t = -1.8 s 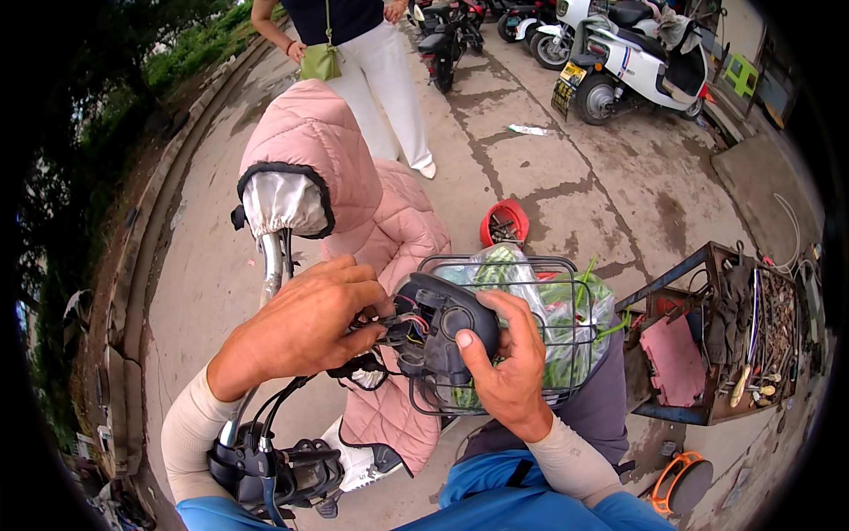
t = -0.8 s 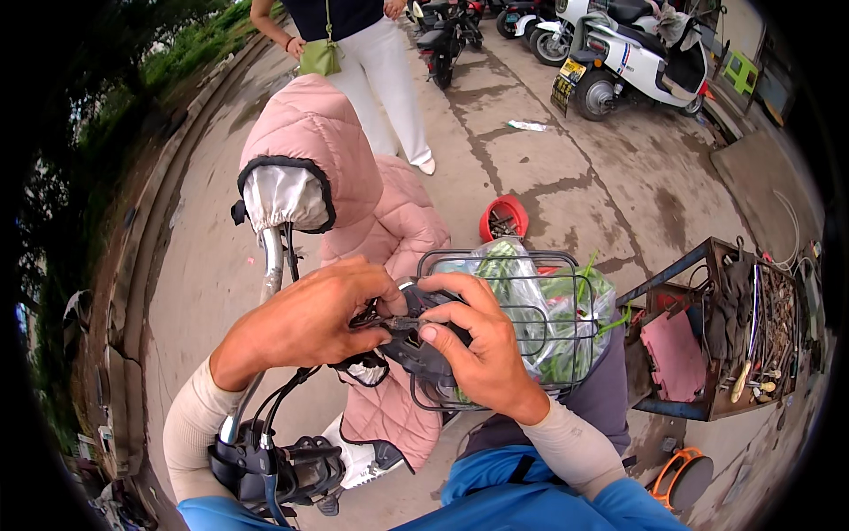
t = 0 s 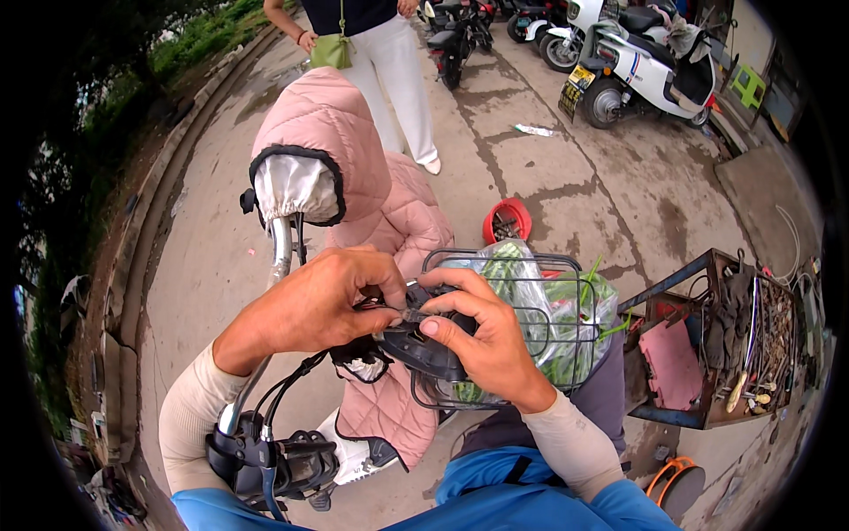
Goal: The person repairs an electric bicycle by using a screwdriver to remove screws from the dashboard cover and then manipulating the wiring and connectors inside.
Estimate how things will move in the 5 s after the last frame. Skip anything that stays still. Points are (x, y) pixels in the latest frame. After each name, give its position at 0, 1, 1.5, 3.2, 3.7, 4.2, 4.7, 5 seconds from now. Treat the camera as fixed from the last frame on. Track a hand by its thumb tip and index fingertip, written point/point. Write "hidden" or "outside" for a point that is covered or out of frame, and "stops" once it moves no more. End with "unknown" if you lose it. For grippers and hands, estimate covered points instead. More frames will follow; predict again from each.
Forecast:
black plastic dashboard housing: (427, 337) (426, 337) (426, 336) (423, 333) (425, 331) (423, 327) stops
wires with small gray connector: (413, 316) (417, 315) (415, 316) (411, 308) (414, 304) (411, 298) (413, 295) (405, 300)
left hand: (386, 321)/(390, 303) (384, 320)/(399, 307) (392, 318)/(402, 307) (391, 302)/(402, 300) stops
right hand: (425, 330)/(426, 314) (433, 319)/(424, 314) (431, 314)/(421, 314) (424, 321)/(420, 312) (426, 307)/(420, 302) (423, 301)/(413, 299) (442, 315)/(438, 287) (425, 342)/(408, 315)

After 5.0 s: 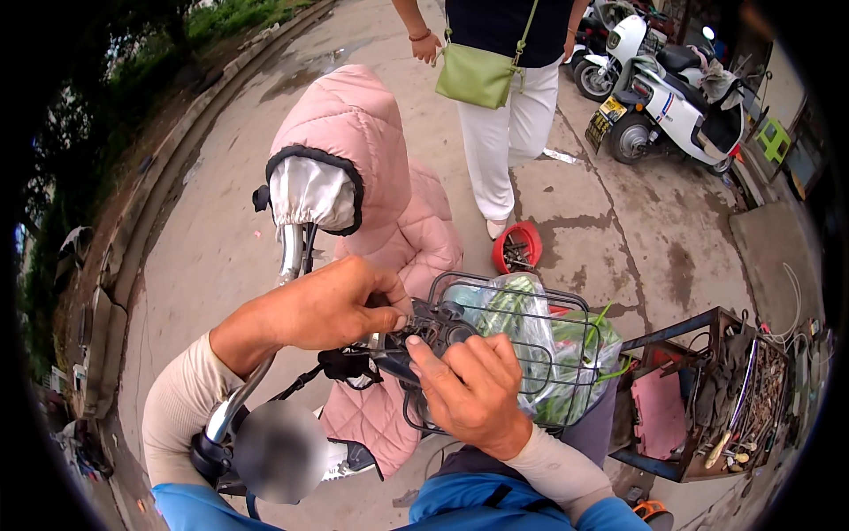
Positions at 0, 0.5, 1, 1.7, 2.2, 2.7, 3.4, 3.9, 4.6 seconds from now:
black plastic dashboard housing: (424, 348) (421, 348) (423, 348) (422, 350) (426, 356) (424, 361) (430, 368) stops
wires with small gray connector: (411, 324) (412, 325) (413, 326) (413, 327) (419, 330) (417, 340) (414, 336) (404, 335) (398, 344)
left hand: (396, 325)/(399, 319) (398, 328)/(401, 323) (398, 328)/(399, 323) (396, 330)/(400, 326) (397, 333)/(403, 323) (405, 350)/(403, 329) (395, 332)/(393, 317) (392, 335)/(400, 332) (387, 348)/(397, 342)
right hand: (425, 369)/(413, 342) (427, 365)/(417, 336) (427, 365)/(420, 334) (435, 364)/(420, 336) (431, 343)/(436, 328) (427, 349)/(435, 335) (436, 351)/(442, 339) (435, 351)/(433, 338) (436, 357)/(430, 344)

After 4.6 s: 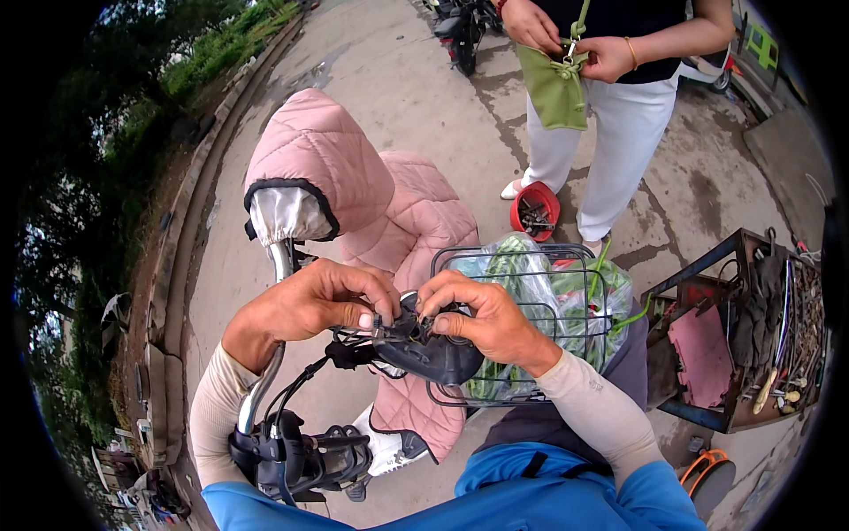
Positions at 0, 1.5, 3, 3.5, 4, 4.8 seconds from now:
black plastic dashboard housing: (427, 345) (416, 372) (431, 355) (425, 355) (410, 323) (418, 356)
wires with small gray connector: (390, 324) (359, 333) (396, 338) (395, 329) (394, 314) (401, 321)
left hand: (375, 328)/(387, 322) (349, 327)/(352, 336) (381, 344)/(391, 335) (385, 334)/(394, 325) (381, 316)/(367, 307) (380, 334)/(391, 314)
right hand: (431, 330)/(423, 319) (438, 359)/(429, 348) (446, 342)/(442, 331) (446, 323)/(446, 303) (397, 324)/(391, 329) (409, 330)/(402, 320)

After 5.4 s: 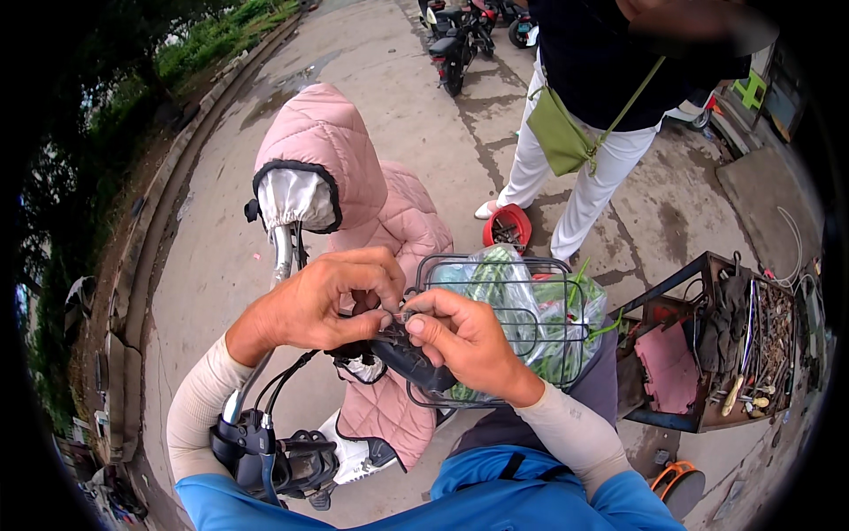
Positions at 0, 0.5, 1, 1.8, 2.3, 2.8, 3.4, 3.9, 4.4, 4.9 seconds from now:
black plastic dashboard housing: (411, 353) (408, 363) (403, 365) (405, 368) (403, 371) (407, 367) (410, 362) (414, 360) (417, 349) (413, 353)
wires with small gray connector: (399, 316) (397, 320) (395, 321) (403, 321) (404, 326) (406, 317) (398, 313) (390, 297) (385, 289) (391, 295)
left hand: (375, 324)/(388, 307) (374, 326)/(384, 323) (372, 328)/(380, 323) (384, 336)/(390, 327) (387, 344)/(391, 330) (379, 328)/(394, 315) (373, 322)/(383, 312) (379, 309)/(378, 300) (376, 300)/(380, 295) (383, 306)/(380, 301)
right hand: (409, 324)/(400, 317) (408, 331)/(408, 322) (404, 332)/(407, 323) (408, 337)/(407, 334) (412, 321)/(416, 332) (420, 299)/(418, 326) (411, 344)/(405, 317) (421, 319)/(408, 317) (431, 323)/(421, 305) (434, 336)/(427, 320)

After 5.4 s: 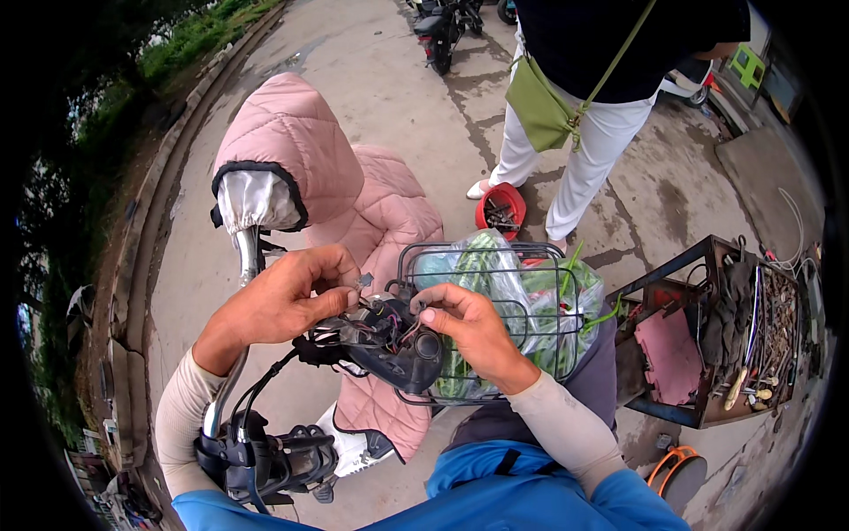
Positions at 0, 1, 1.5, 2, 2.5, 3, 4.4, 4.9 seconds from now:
wires with small gray connector: (365, 287) (378, 309) (380, 311) (383, 308) (381, 306) (379, 306) (374, 283) (373, 277)
left hand: (353, 299)/(348, 297) (356, 316)/(359, 306) (359, 323)/(361, 312) (358, 333)/(371, 318) (354, 332)/(365, 317) (365, 329)/(364, 319) (364, 295)/(358, 298) (357, 295)/(349, 295)
right hand: (423, 313)/(412, 302) (405, 351)/(400, 315) (392, 309)/(388, 295) (397, 299)/(385, 295) (394, 301)/(381, 294) (392, 301)/(380, 294) (372, 293)/(369, 286) (373, 286)/(365, 285)

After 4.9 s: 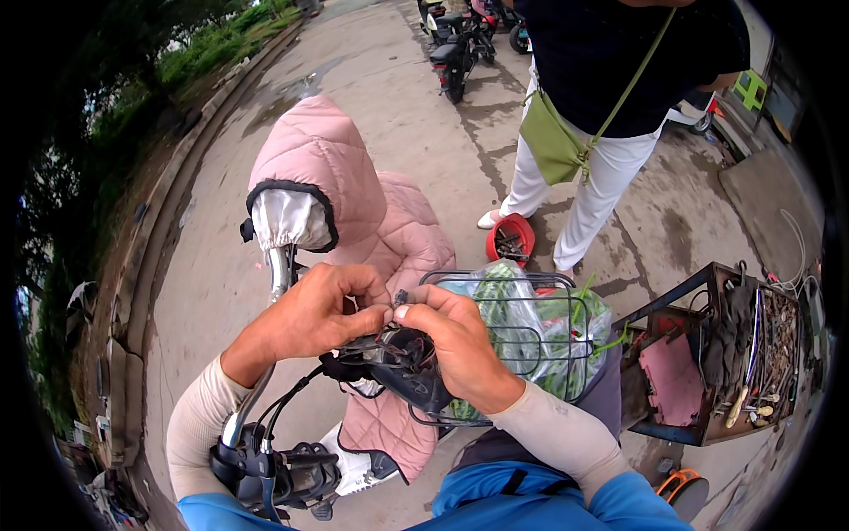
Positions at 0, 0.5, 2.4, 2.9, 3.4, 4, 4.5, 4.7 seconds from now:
black plastic dashboard housing: (413, 369) (415, 371) hidden hidden hidden hidden (407, 387) (406, 395)
wires with small gray connector: (399, 301) (401, 307) hidden hidden hidden hidden (385, 356) (396, 361)
right hand: (400, 309)/(391, 308) (410, 305)/(398, 289) (707, 408)/(714, 400) (683, 422)/(703, 412) (681, 422)/(702, 412) (681, 422)/(701, 414) (701, 423)/(714, 415) (702, 417)/(715, 408)

